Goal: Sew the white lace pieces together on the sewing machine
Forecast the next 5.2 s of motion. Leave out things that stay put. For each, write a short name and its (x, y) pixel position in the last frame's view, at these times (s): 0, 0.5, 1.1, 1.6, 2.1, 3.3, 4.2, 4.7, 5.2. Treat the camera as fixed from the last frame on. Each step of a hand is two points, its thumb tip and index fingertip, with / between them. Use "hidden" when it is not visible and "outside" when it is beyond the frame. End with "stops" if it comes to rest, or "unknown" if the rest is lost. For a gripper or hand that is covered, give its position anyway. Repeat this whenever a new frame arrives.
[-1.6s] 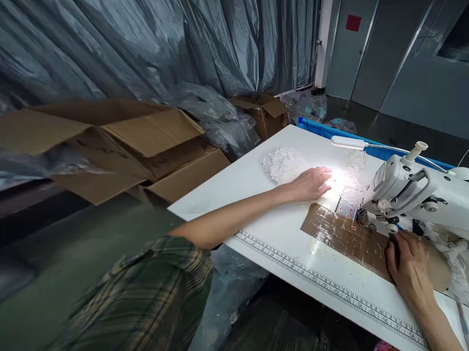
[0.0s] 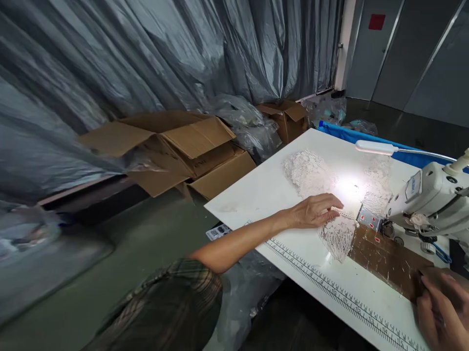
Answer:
white lace piece: (339, 232) (340, 231) (353, 264) (351, 234) (358, 236) stops
left hand: (337, 214)/(341, 208) (338, 208)/(333, 211) (368, 231)/(371, 222) (363, 215)/(362, 218) (368, 256)/(380, 242) (372, 242)/(374, 244) (370, 243)/(370, 244) (369, 243)/(370, 245) (371, 239)/(372, 238)

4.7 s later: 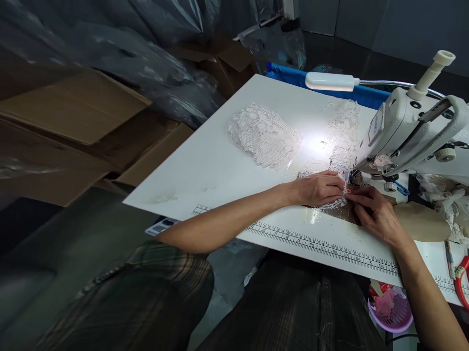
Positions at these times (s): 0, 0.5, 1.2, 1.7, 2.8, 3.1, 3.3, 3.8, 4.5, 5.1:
white lace piece: (325, 192) (327, 191) (327, 190) (329, 185) (332, 183) (332, 183) (333, 181) (334, 181) (334, 181) (337, 175)
left hand: (339, 195)/(341, 197) (340, 192)/(342, 191) (340, 194)/(343, 189) (342, 186)/(348, 185) (342, 185)/(348, 185) (342, 186)/(348, 185) (342, 187)/(348, 185) (342, 187)/(349, 185) (343, 186)/(346, 187) (344, 175)/(347, 169)
right hand: (357, 202)/(343, 195) (352, 206)/(340, 199) (351, 206)/(339, 198) (352, 205)/(340, 194) (353, 204)/(341, 194) (352, 203)/(341, 194) (352, 202)/(341, 195) (353, 200)/(342, 193) (353, 200)/(343, 190) (367, 192)/(361, 182)

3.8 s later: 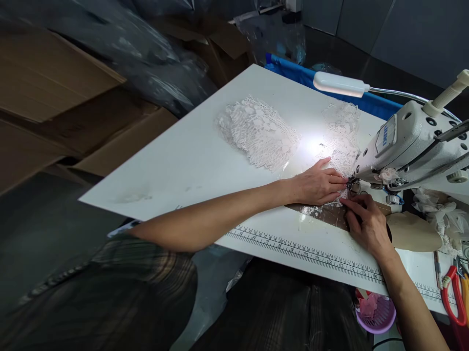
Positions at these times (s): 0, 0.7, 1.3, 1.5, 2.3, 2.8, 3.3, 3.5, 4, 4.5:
white lace piece: (331, 186) (332, 186) (336, 181) (337, 182) (337, 180) (336, 176) (336, 175) (336, 174) (337, 169) (338, 167)
left hand: (340, 194)/(347, 192) (341, 192)/(343, 194) (343, 181)/(346, 175) (343, 178)/(342, 179) (347, 184)/(344, 186) (345, 189)/(339, 191) (342, 193)/(338, 196) (341, 193)/(338, 197) (339, 195)/(338, 195) (337, 197)/(339, 190)
right hand: (350, 208)/(339, 200) (350, 208)/(340, 197) (364, 201)/(358, 190) (364, 201)/(358, 192) (360, 202)/(354, 192) (352, 202)/(344, 192) (360, 201)/(350, 189) (354, 204)/(343, 192) (351, 204)/(343, 192) (349, 203)/(344, 191)

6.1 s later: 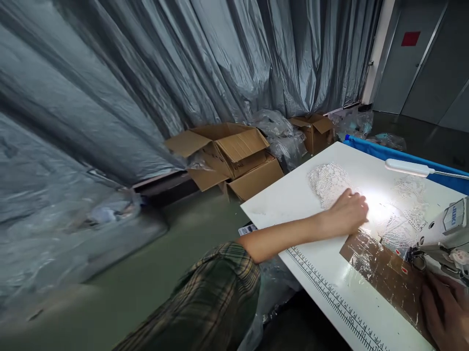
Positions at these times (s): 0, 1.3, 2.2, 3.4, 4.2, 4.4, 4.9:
white lace piece: hidden (365, 260) (398, 344) (385, 285) (378, 248) (380, 255) (378, 259)
left hand: (366, 219)/(358, 212) (374, 237)/(365, 236) (411, 316)/(415, 302) (406, 278)/(406, 273) (405, 247)/(412, 238) (403, 262)/(398, 249) (397, 274)/(390, 274)
right hand: (423, 287)/(419, 272) (419, 286)/(410, 268) (418, 326)/(384, 286) (411, 288)/(404, 291) (408, 282)/(395, 269) (427, 279)/(409, 263) (414, 302)/(399, 296)

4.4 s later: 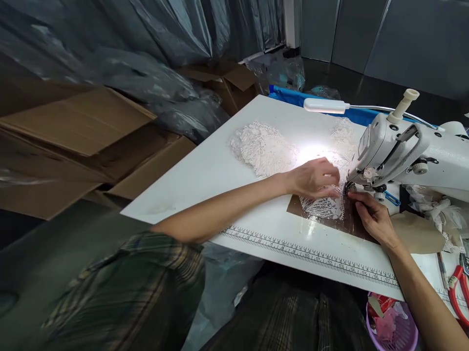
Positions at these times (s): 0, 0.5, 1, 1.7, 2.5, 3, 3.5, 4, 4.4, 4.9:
left hand: (339, 197)/(336, 189) (335, 209)/(332, 210) (335, 215)/(333, 214) (331, 214)/(329, 216) (334, 211)/(337, 205) (334, 205)/(334, 208) (333, 207)/(334, 210) (331, 212)/(332, 214) (332, 213)/(331, 215) (333, 213)/(334, 204)
right hand: (356, 202)/(344, 196) (349, 222)/(338, 223) (348, 211)/(337, 199) (350, 219)/(336, 214) (363, 204)/(354, 197) (349, 224)/(335, 220) (349, 223)/(336, 219) (350, 223)/(336, 219) (351, 221)/(336, 216) (348, 222)/(333, 215)

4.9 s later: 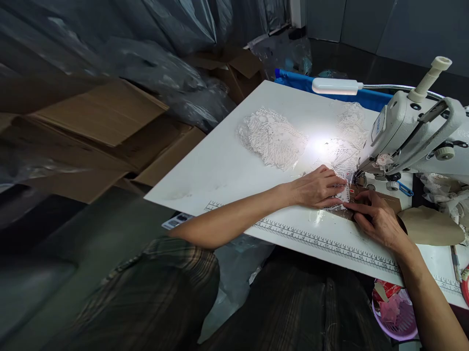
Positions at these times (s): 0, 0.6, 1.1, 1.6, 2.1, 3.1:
white lace piece: (331, 190) (331, 190) (331, 190) (333, 188) (335, 184) (335, 181)
left hand: (341, 202)/(342, 193) (340, 203)/(345, 190) (340, 203)/(345, 194) (345, 200)/(347, 192) (344, 194)/(350, 189) (345, 189)/(352, 185)
right hand: (356, 211)/(340, 205) (356, 212)/(340, 205) (355, 211)/(341, 205) (356, 210)/(340, 202) (355, 207)/(342, 199) (354, 204)/(344, 195)

